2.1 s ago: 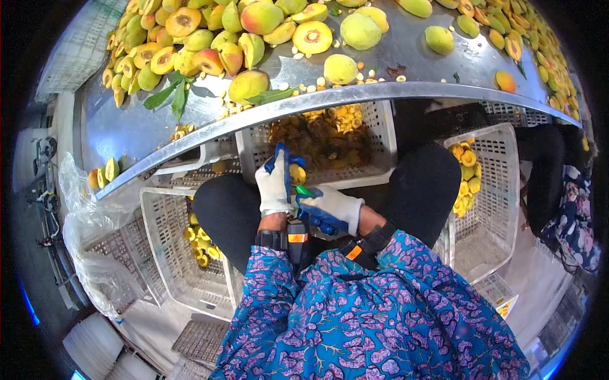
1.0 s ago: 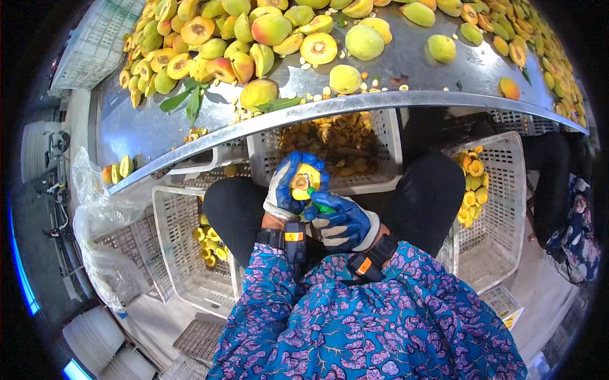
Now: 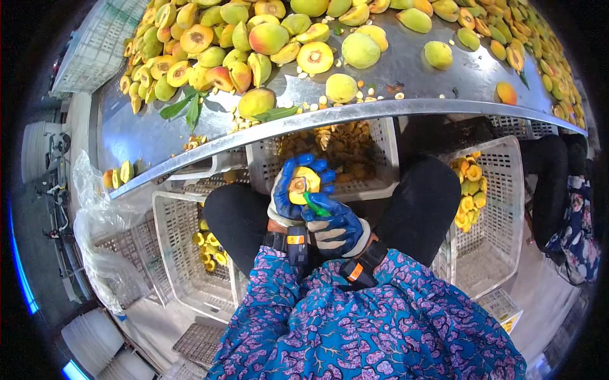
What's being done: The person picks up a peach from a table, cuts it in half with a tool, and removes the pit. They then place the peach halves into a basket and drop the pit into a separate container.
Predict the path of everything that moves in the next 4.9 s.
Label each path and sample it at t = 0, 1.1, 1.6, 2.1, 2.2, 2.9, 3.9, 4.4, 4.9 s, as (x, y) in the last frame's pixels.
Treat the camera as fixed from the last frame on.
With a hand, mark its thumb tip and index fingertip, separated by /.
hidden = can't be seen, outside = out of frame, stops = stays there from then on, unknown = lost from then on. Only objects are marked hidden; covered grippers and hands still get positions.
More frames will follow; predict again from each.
green-handled pitting tool: (311, 201) (326, 191) (326, 187) (326, 184) (330, 181) (310, 198) (315, 192) (310, 200) (301, 195)
red-blushed peach half: (220, 79) (220, 79) (217, 106) (216, 144) (254, 168) (295, 182) (297, 175) (296, 184) (293, 181)
left hand: (287, 162)/(310, 159) (163, 179)/(146, 171) (244, 92)/(232, 65) (224, 131)/(236, 112) (233, 148)/(252, 132) (266, 162)/(288, 151) (273, 163)/(299, 153) (274, 164)/(299, 163) (271, 165)/(293, 161)
right hand: (319, 199)/(307, 214) (322, 199)/(332, 196) (316, 204)/(321, 198) (326, 192)/(330, 193) (326, 190)/(328, 185) (306, 213)/(319, 208) (312, 206)/(323, 198) (309, 213)/(315, 206) (296, 208)/(298, 216)

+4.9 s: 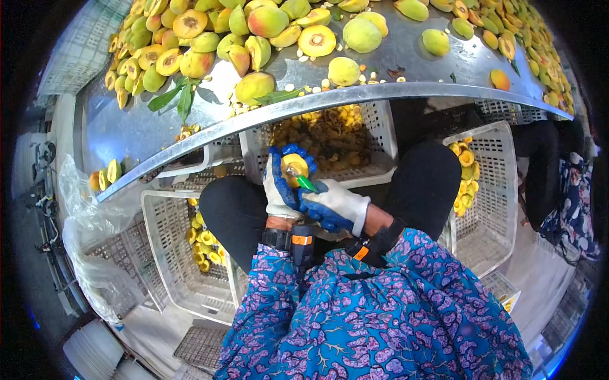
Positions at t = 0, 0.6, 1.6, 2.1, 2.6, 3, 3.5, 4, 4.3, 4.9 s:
green-handled pitting tool: (304, 182) (302, 182) (303, 177) (329, 160) (328, 178) (327, 177) (328, 176) (316, 170) (307, 176) (301, 182)
red-blushed peach half: (294, 169) (293, 168) (300, 164) (287, 158) hidden hidden hidden hidden hidden hidden
large yellow-green peach half: (254, 87) (254, 87) (254, 87) (254, 87) (254, 87) (257, 81) (207, 91) (282, 154) (290, 157) (292, 163)
left hand: (271, 152)/(293, 148) (270, 154)/(297, 147) (280, 142)/(295, 146) (264, 141)/(287, 138) (146, 204)/(143, 200) (268, 86)/(241, 68) (184, 94)/(211, 71) (252, 141)/(280, 128) (259, 144)/(282, 136) (268, 144)/(289, 143)
right hand: (301, 196)/(302, 205) (298, 193)/(301, 202) (314, 181)/(311, 192) (325, 171)/(334, 168) (325, 187)/(334, 184) (327, 189)/(334, 181) (326, 186)/(333, 180) (315, 185)/(323, 177) (305, 191)/(315, 183) (301, 194)/(308, 187)

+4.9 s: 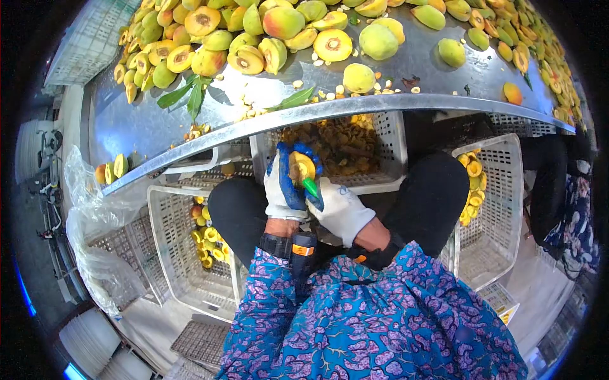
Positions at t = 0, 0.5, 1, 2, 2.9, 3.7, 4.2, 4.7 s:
green-handled pitting tool: (310, 187) (306, 185) (306, 183) (316, 192) (344, 157) (347, 191) (343, 181) (340, 172)
pink-tinged peach half: (246, 60) (246, 60) (246, 60) (246, 60) (246, 60) (246, 60) (275, 110) (308, 171)
left hand: (279, 148)/(300, 148) (272, 149)/(294, 146) (276, 147)/(293, 145) (296, 146)/(317, 153) (283, 141)/(298, 140) (181, 141)/(160, 129) unknown
right hand: (309, 199)/(317, 193) (304, 197)/(313, 192) (308, 196)/(316, 189) (327, 196)/(313, 210) (341, 168)/(338, 171) (347, 200)/(355, 200) unknown

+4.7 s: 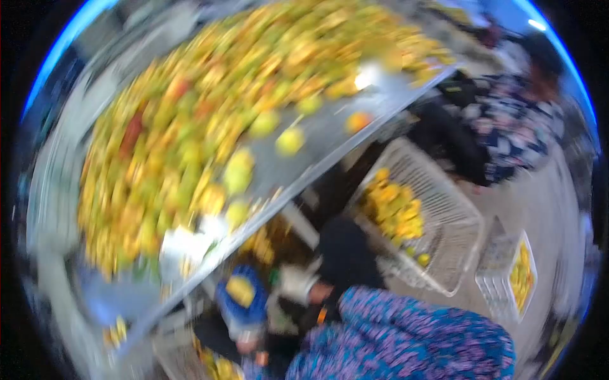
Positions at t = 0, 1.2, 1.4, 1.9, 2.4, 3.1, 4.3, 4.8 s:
green-handled pitting tool: (274, 276) (261, 296) (259, 295) (263, 302) (263, 279) (256, 281) (263, 296) (263, 300)
pink-tinged peach half: (240, 290) (247, 288) (247, 288) (255, 293) (251, 287) hidden (252, 291) (258, 293)
left hand: (221, 286)/(233, 276) (224, 285)/(237, 276) (223, 285)/(237, 277) (233, 287)/(246, 284) (233, 287)/(241, 278) (247, 283)/(255, 275) (229, 285)/(240, 278) (240, 284)/(253, 283)
right hand: (277, 289)/(281, 286) (263, 306)/(269, 298) (261, 307)/(267, 298) (266, 312)/(267, 306) (257, 291)/(259, 287) (262, 288)/(261, 277) (267, 308)/(270, 299) (264, 307)/(270, 314)

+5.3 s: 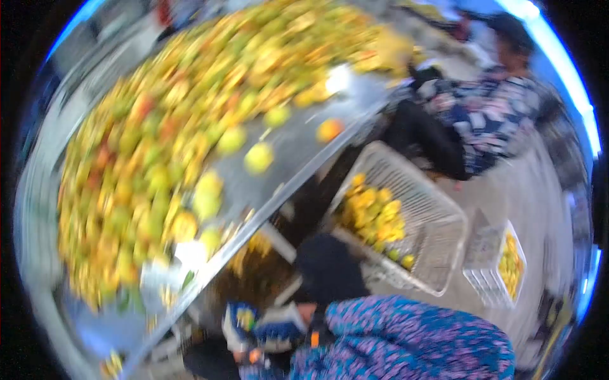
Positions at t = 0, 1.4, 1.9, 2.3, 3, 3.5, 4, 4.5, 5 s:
green-handled pitting tool: (251, 322) (248, 294) (276, 308) (275, 306) (242, 301) (251, 321) (251, 332) (257, 336) (261, 349)
pink-tinged peach half: (245, 318) (234, 305) hidden hidden hidden hidden hidden hidden hidden
green-skinned peach half: (158, 253) (158, 253) (158, 253) (155, 247) (234, 313) (231, 327) (238, 325) (245, 328) (253, 330)
left hand: (228, 303)/(237, 311) (213, 296)/(217, 294) outside (165, 258)/(145, 261) (247, 332)/(227, 309) (207, 332)/(216, 317) (213, 332)/(221, 317) (218, 327)/(233, 321) (229, 323)/(245, 321)
right hand: (262, 332)/(262, 338) (253, 303)/(254, 312) (278, 314)/(282, 308) (273, 318)/(278, 308) (243, 311)/(237, 309) (255, 335)/(254, 324) (256, 344)/(260, 333) (259, 346)/(262, 338) (261, 344)/(265, 358)

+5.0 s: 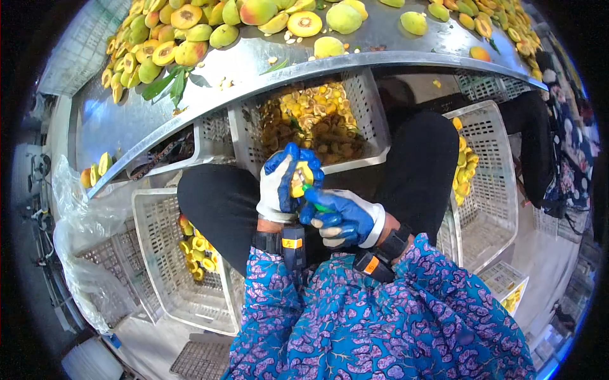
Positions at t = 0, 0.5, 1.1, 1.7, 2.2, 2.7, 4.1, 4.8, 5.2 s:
green-handled pitting tool: (312, 198) (312, 193) (320, 191) (322, 172) (332, 148) (337, 167) (315, 179) (305, 189) (299, 184)
green-skinned peach half: (301, 179) (298, 180) (308, 181) (309, 160) (276, 141) hidden hidden hidden hidden
round yellow peach half: (304, 24) (304, 24) (304, 24) (304, 24) (304, 24) (304, 24) (279, 169) (289, 180) (285, 173)
left hand: (287, 147)/(308, 156) (283, 151)/(313, 157) (308, 157)/(325, 161) (306, 139)/(315, 141) (248, 118)/(277, 109) (139, 166)/(131, 163) (245, 150)/(281, 138) (259, 153)/(289, 157) (255, 152)/(288, 150)
right hand: (317, 191)/(308, 214) (322, 193)/(310, 216) (327, 192)/(318, 215) (325, 165)/(332, 178) (327, 160)/(336, 157) (338, 175)/(344, 176) (313, 198)/(327, 183) (310, 200)/(319, 190) (300, 198)/(305, 187)

